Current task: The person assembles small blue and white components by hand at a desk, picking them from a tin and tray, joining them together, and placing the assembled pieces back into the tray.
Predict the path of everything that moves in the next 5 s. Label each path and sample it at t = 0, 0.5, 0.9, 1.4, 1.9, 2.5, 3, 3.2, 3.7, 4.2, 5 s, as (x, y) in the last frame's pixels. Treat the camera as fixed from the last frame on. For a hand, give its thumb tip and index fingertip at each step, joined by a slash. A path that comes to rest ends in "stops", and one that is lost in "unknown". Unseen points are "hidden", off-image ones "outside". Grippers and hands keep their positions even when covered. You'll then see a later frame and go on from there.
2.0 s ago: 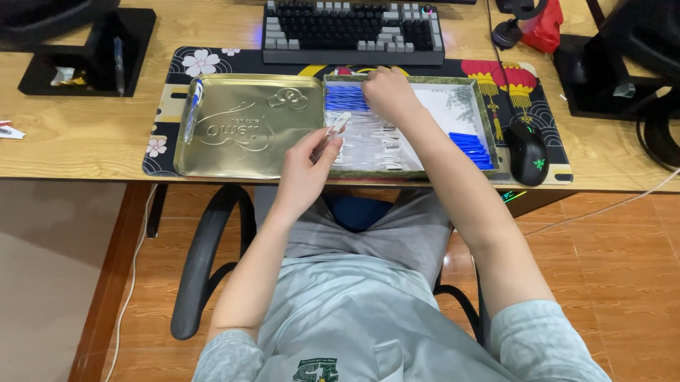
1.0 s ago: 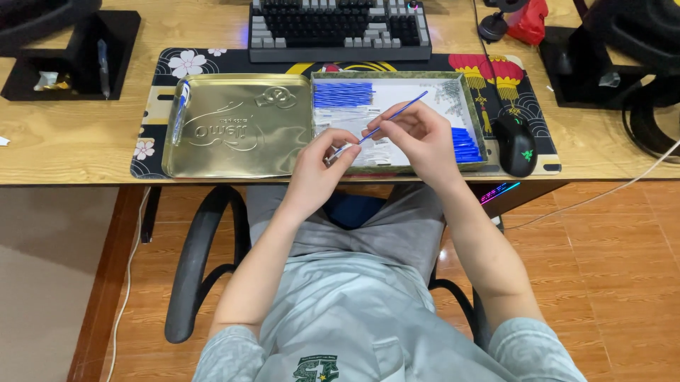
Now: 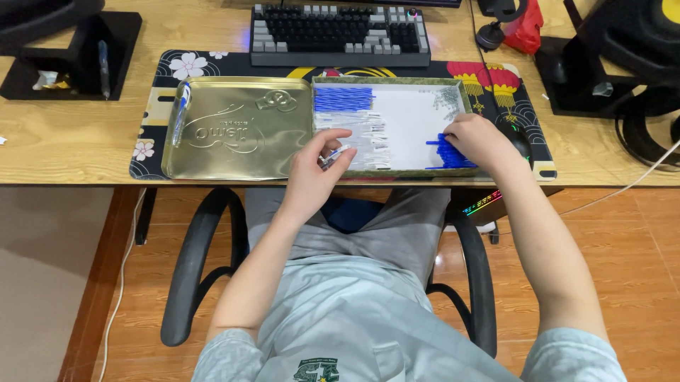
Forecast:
clear pen barrel with white clip: (334, 157) (348, 163) (354, 173) (355, 174) (358, 174) (361, 173) (376, 181) (376, 181) (377, 181) (373, 179) (339, 157)
short blue pen plunger: (446, 138) (423, 135) (396, 161) (392, 165) (392, 165) (388, 166) (391, 179) (389, 179) (390, 178) (378, 167) (358, 149)
left hand: (351, 152)/(348, 133) (369, 160)/(371, 150) (379, 170)/(384, 161) (377, 172)/(383, 163) (380, 173)/(384, 162) (373, 175)/(378, 164) (384, 183)/(390, 175) (383, 182)/(389, 173) (385, 184)/(388, 173) (387, 184)/(393, 165) (340, 164)/(347, 150)
right hand: (448, 139)/(445, 137) (426, 137)/(424, 123) (401, 163)/(399, 156) (401, 164)/(398, 160) (399, 168)/(401, 160) (397, 166)/(401, 135) (372, 192)/(396, 126) (370, 194)/(394, 126) (374, 190)/(395, 127) (383, 203)/(394, 130) (435, 193)/(447, 125)

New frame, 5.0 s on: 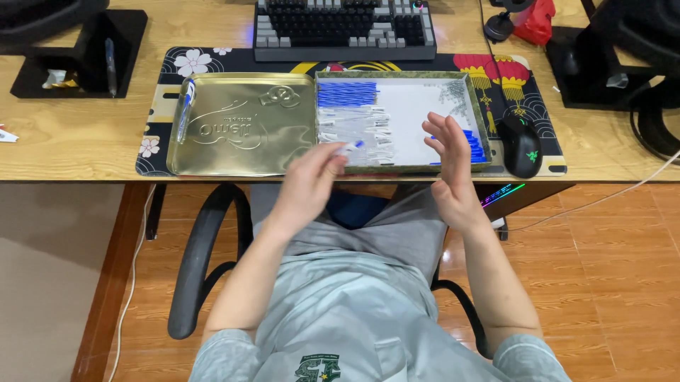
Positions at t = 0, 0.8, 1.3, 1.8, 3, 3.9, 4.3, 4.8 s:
clear pen barrel with white clip: (340, 151) (222, 126) (195, 110) (191, 104) hidden hidden hidden hidden
clear pen barrel with white clip: hidden hidden hidden hidden hidden (365, 102) (352, 90) (327, 72)
left hand: (340, 158)/(348, 144) (208, 142)/(209, 135) (193, 133)/(195, 129) (196, 118)/(192, 125) (336, 137)/(331, 138) (335, 122)/(340, 104) (322, 113)/(314, 83) (296, 104)/(283, 76)
right hand: (437, 188)/(449, 118) (493, 158)/(514, 109) (493, 155)/(514, 109) (490, 153)/(509, 108) (445, 105)/(449, 106) (449, 104)/(452, 103) (448, 93)/(447, 89) (439, 96)/(438, 92)

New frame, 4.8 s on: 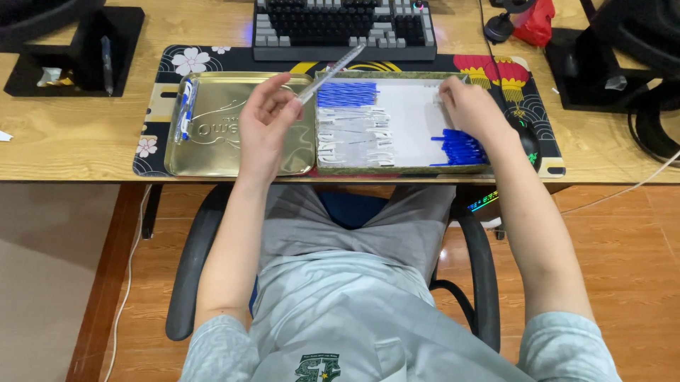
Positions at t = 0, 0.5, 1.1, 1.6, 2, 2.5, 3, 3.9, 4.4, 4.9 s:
clear pen barrel with white clip: (330, 72) (288, 110) (358, 137) (359, 140) (350, 138) (341, 134) (326, 129) (339, 130) (346, 135) (347, 132)
small metal spring: hidden (437, 113) (396, 125) (378, 133) (371, 129) hidden hidden hidden hidden hidden
thin blue ink refill: hidden hidden hidden hidden hidden hidden hidden (397, 81) (398, 86) (379, 107)
left hand: (299, 104)/(286, 75) (273, 94)/(252, 64) (370, 141)/(374, 125) (370, 143)/(375, 131) (364, 140)/(367, 127) (355, 135)/(358, 121) (336, 127)/(338, 112) (351, 132)/(356, 114) (358, 135)/(365, 117) (358, 136)/(358, 114)
right hand: (441, 97)/(441, 92) (446, 99)/(436, 101) (401, 123)/(397, 116) (384, 131)/(381, 126) (379, 131)/(376, 126) (367, 123)/(361, 113) (375, 100)/(372, 96) (372, 104)/(374, 100) (377, 109)/(376, 100) (373, 134)/(369, 120)

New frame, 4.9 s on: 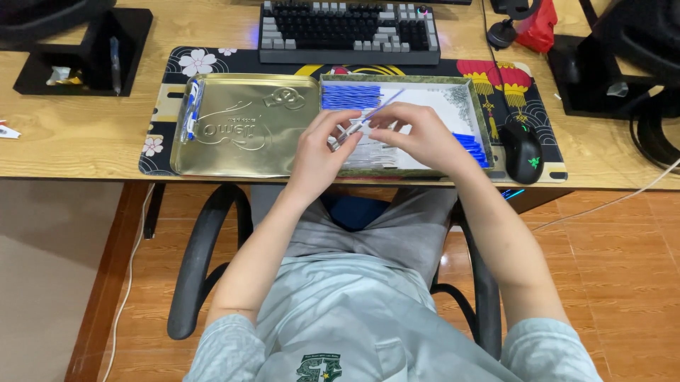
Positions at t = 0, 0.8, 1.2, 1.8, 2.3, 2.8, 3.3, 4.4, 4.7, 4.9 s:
clear pen barrel with white clip: (348, 132) (339, 136) (355, 142) (367, 151) (366, 152) (366, 156) (364, 154) (379, 164) (380, 167) (382, 169)
short blue pen plunger: hidden (463, 135) (439, 118) (404, 144) (405, 147) (401, 147) (393, 145) (404, 160) stops
left hand: (359, 135)/(360, 114) (357, 131)/(356, 120) (370, 141)/(373, 128) (383, 150)/(388, 139) (383, 152)/(389, 141) (386, 157)/(390, 146) (381, 153)/(383, 144) (390, 167)/(395, 156) stops
right hand: (373, 134)/(370, 119) (462, 141)/(469, 142) (442, 131)/(438, 115) (406, 140)/(399, 140) (400, 149)/(399, 142) (401, 148)/(395, 147) (407, 144)/(401, 138) (385, 160)/(404, 103) (371, 172)/(398, 106) (369, 174)/(395, 107)

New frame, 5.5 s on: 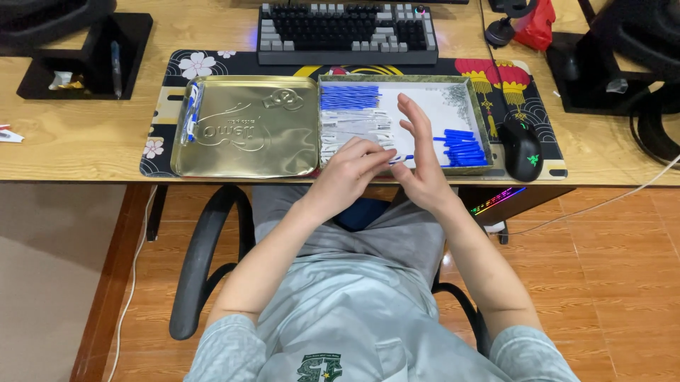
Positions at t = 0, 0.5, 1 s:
clear pen barrel with white clip: (385, 160) (372, 147) (273, 103)
short blue pen plunger: (409, 157) (386, 144) (285, 96)
left hand: (386, 163)/(394, 156) (372, 154)/(379, 143) (275, 111)/(281, 105)
right hand: (388, 163)/(406, 102) (392, 163)/(411, 103) (423, 149)/(443, 97)

